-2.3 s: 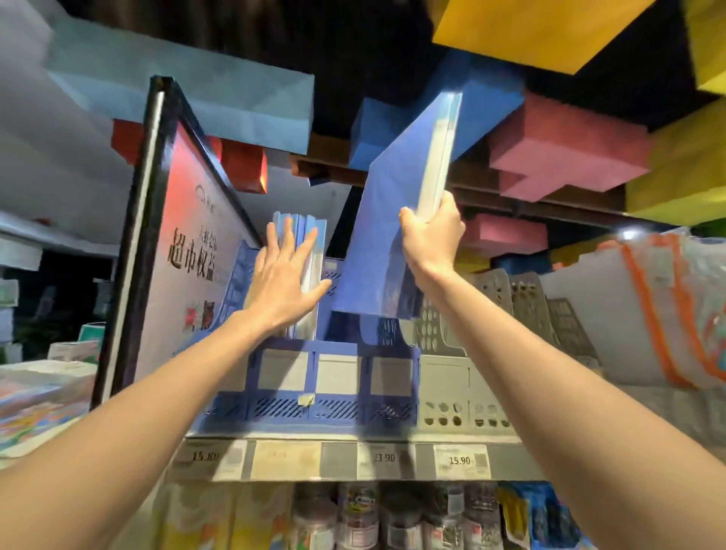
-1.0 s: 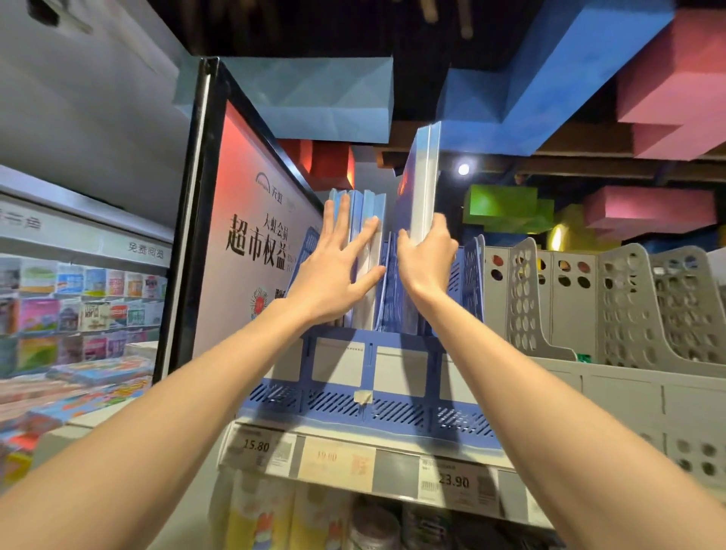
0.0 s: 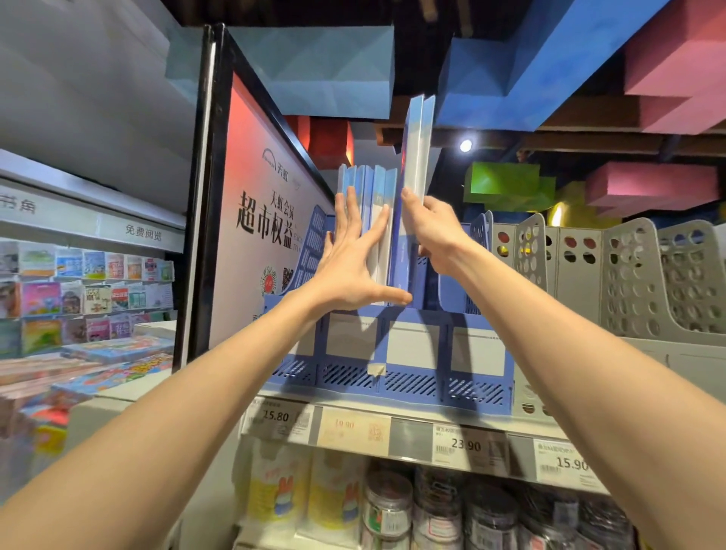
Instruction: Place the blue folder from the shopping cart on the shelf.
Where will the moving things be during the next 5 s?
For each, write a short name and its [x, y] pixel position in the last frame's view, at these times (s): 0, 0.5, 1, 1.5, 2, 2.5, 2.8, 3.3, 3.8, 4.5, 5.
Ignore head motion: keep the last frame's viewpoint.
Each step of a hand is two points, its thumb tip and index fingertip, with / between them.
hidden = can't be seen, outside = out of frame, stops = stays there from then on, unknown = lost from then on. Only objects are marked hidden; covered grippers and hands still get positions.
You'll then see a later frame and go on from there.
pair of blue folders: [411, 198] [413, 213] [409, 236] [449, 241] [449, 241] hidden hidden hidden hidden hidden hidden
left hand: [412, 296]/[385, 203] [395, 266]/[385, 205] [368, 262]/[383, 207] [363, 270]/[374, 238] [277, 308]/[295, 297] unknown
right hand: [406, 186]/[399, 211] [403, 219]/[393, 231] [390, 271]/[390, 274] [434, 273]/[427, 269] [368, 324]/[369, 321] unknown

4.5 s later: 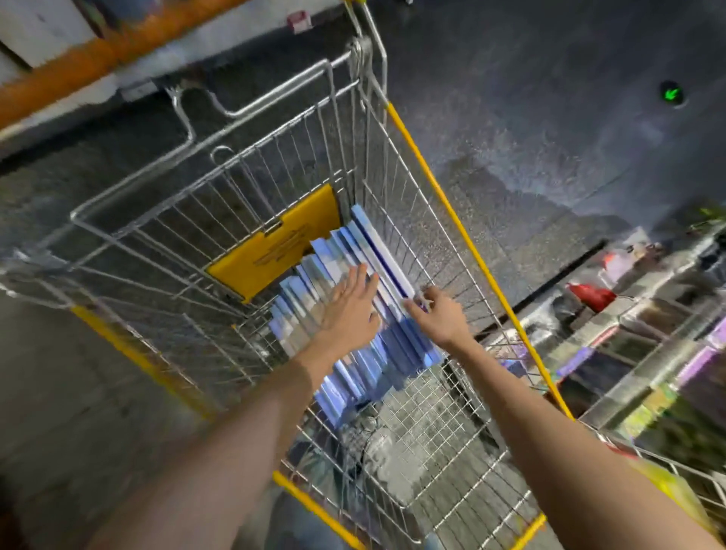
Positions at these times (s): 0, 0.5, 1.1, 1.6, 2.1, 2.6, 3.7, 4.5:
blue folder: [394, 272] [390, 271] [407, 269] [423, 286] [558, 421] outside outside outside
blue folder: [382, 280] [380, 280] [396, 274] [407, 292] [513, 432] outside outside outside
left hand: [376, 308]/[372, 268] [358, 310]/[367, 271] [351, 314]/[365, 272] [398, 269]/[395, 278] [625, 479]/[511, 351] outside outside unknown
right hand: [406, 302]/[419, 298] [384, 295]/[407, 263] [412, 291]/[418, 290] [416, 313]/[418, 310] [536, 483]/[552, 492] outside outside outside

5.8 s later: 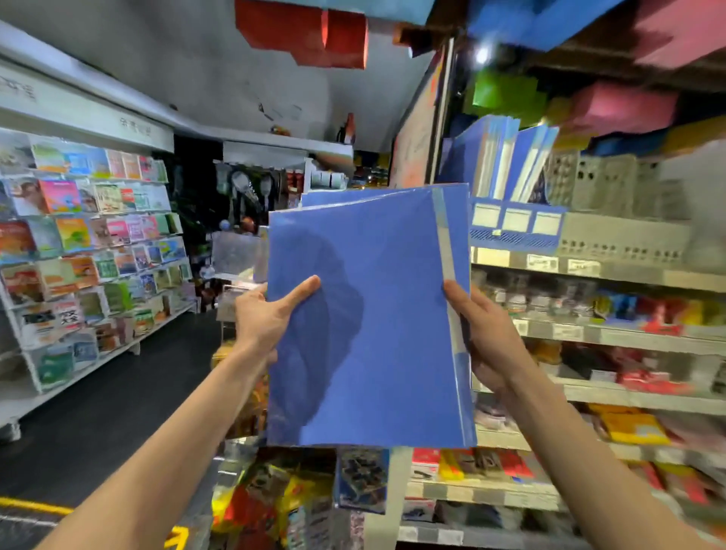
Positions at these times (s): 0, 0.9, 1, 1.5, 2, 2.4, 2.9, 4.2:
blue folder: [458, 255] [556, 123] [556, 114] [516, 118] [495, 103] [512, 90] [479, 124] [463, 134]
blue folder: [365, 320] [415, 222] [417, 216] [416, 199] [399, 192] [400, 189] [404, 192] [408, 181]
left hand: [318, 282]/[307, 283] [388, 177]/[378, 174] [393, 170]/[382, 168] [397, 160]/[385, 159] [379, 147]/[365, 145] [383, 144]/[370, 143] [387, 145]/[371, 145] [387, 140]/[378, 138]
right hand: [447, 286]/[434, 284] [600, 93]/[610, 123] [599, 86]/[601, 112] [542, 101]/[537, 106] [515, 89]/[512, 86] [535, 74]/[535, 73] [497, 108]/[497, 103] [451, 162]/[455, 171]

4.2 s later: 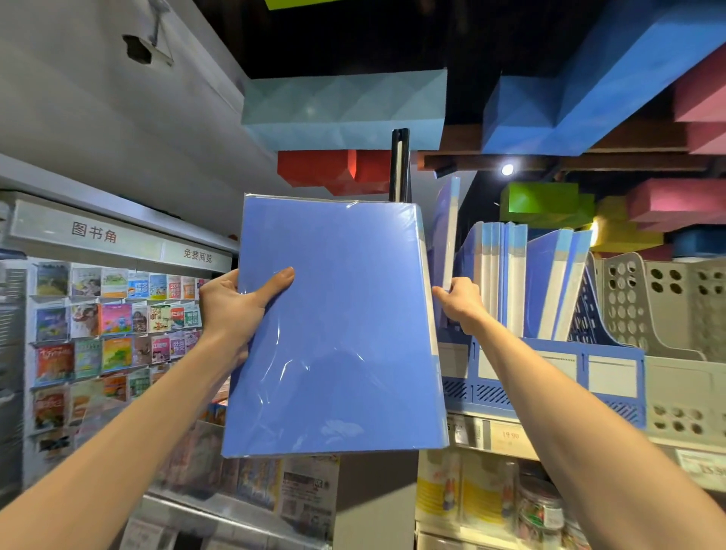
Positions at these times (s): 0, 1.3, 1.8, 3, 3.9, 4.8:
blue folder: [445, 249] [471, 274] stops
blue folder: [335, 327] [693, 345] outside [569, 249] [554, 283] [619, 291]
left hand: [293, 271]/[281, 269] [539, 306]/[515, 289] [629, 332]/[611, 293] [547, 300]/[542, 259] [536, 300]/[538, 260] [550, 358]/[553, 351]
right hand: [436, 285]/[444, 296] outside outside [569, 230]/[572, 253] [551, 286]/[537, 303] [616, 358]/[597, 373]

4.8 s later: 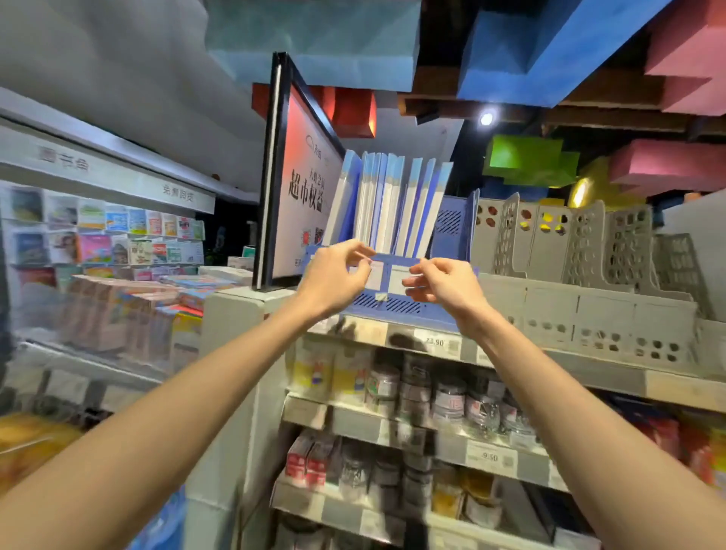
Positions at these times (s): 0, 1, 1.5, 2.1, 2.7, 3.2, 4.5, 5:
left hand: [364, 261]/[374, 258] outside outside outside outside outside outside outside
right hand: [422, 266]/[411, 279] outside outside outside outside outside outside outside

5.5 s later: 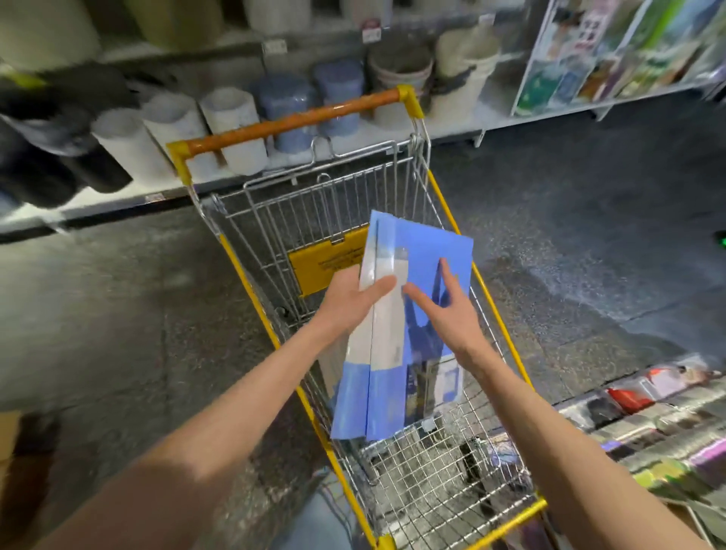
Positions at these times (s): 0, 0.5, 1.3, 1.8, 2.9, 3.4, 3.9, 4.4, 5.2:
pair of blue folders: [399, 325] [421, 308] [431, 289] [496, 289] hidden hidden hidden hidden hidden
left hand: [393, 277]/[392, 275] [400, 264]/[394, 258] [434, 227]/[424, 215] [643, 186]/[583, 226] unknown
right hand: [408, 284]/[444, 255] [461, 265]/[513, 260] [417, 301]/[439, 243] [557, 285]/[543, 278] unknown

